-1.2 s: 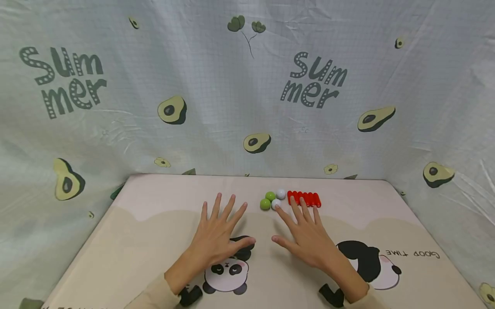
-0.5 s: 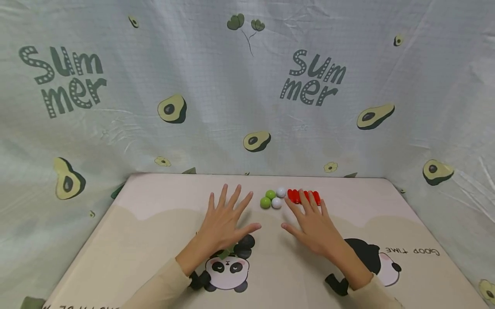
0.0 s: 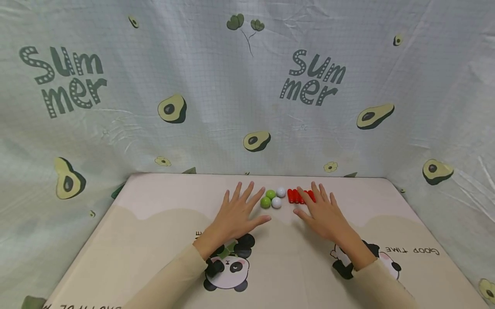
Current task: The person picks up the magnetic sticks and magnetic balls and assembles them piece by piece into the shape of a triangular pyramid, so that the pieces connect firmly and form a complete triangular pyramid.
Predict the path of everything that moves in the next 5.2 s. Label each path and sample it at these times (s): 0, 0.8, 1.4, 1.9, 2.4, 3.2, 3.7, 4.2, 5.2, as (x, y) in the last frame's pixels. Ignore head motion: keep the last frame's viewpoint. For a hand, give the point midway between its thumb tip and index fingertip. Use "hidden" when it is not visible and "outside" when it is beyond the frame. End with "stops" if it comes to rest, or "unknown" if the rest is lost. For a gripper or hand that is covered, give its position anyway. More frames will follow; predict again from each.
white magnetic ball: (277, 203) (277, 203) (279, 205) (281, 205) (281, 206) (267, 211) (258, 222) (248, 236) (244, 248)
red magnetic stick: (316, 197) (316, 197) (317, 197) (318, 195) (320, 196) (307, 207) (290, 224) (275, 236) (265, 247)
right hand: (294, 200) (314, 189) (315, 194) (316, 196) (319, 198) (305, 208) (288, 226) (273, 237) (262, 248)

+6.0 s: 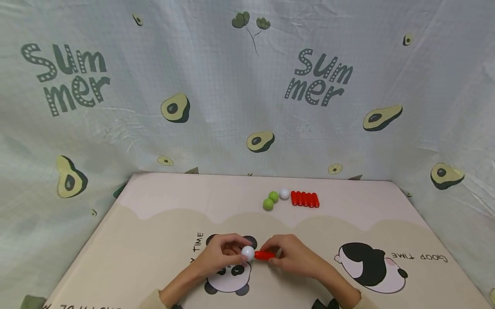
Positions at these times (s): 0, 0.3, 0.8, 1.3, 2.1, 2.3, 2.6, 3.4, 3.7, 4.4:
white magnetic ball: (285, 194) (285, 194) (285, 194) (285, 194) (285, 194) (284, 193) (285, 193) (287, 189) (290, 191) (287, 231)
left hand: (245, 251) (245, 253) (246, 257) (246, 262) stops
right hand: (261, 257) (261, 257) (260, 258) (262, 258) (280, 190) (279, 188) (280, 190) (283, 187) (285, 190) (281, 230)

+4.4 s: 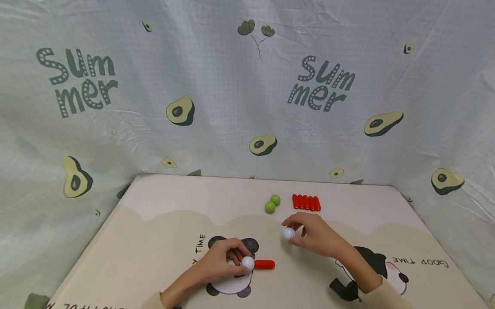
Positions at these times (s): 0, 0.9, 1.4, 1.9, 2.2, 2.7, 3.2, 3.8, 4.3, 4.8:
white magnetic ball: (289, 234) (285, 267) (283, 269) stops
right hand: (282, 233) (278, 268) (274, 270) (274, 270) (273, 269) (274, 268) (274, 268) (275, 267) (276, 264) (295, 227)

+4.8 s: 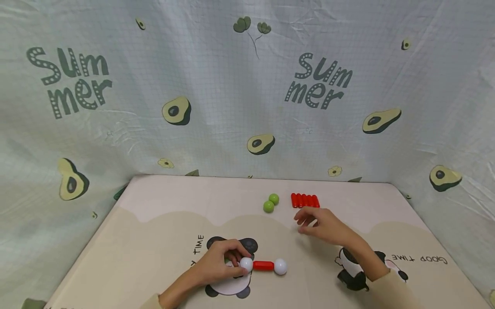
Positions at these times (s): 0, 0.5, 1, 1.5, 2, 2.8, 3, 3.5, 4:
red magnetic stick: (316, 201) (316, 201) (316, 201) (318, 201) (320, 200) (309, 204) (301, 208) (284, 226) (277, 241)
right hand: (294, 226) (310, 194) (311, 196) (312, 198) (315, 196) (302, 200) (295, 205) (278, 223) (271, 237)

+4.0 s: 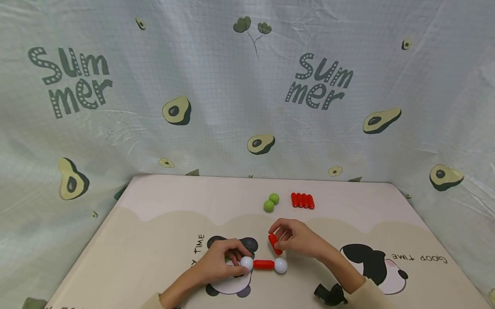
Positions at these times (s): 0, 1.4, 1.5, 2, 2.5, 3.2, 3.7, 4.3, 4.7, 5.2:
right hand: (270, 239) (269, 243) (269, 243) (269, 244) (270, 245) (270, 245) (273, 231) (274, 200) (274, 194) (270, 198)

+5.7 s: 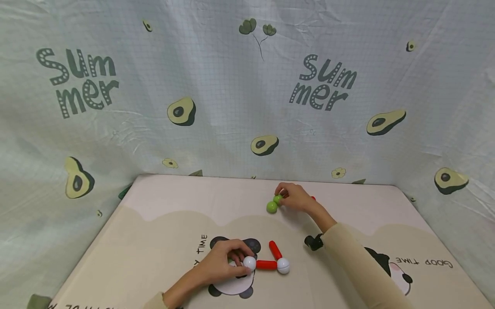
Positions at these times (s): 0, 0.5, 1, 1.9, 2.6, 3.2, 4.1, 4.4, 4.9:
green magnetic ball: (278, 200) (279, 198) (281, 195) (271, 224) (269, 232) stops
right hand: (274, 199) (275, 196) (277, 194) (267, 222) (265, 231) stops

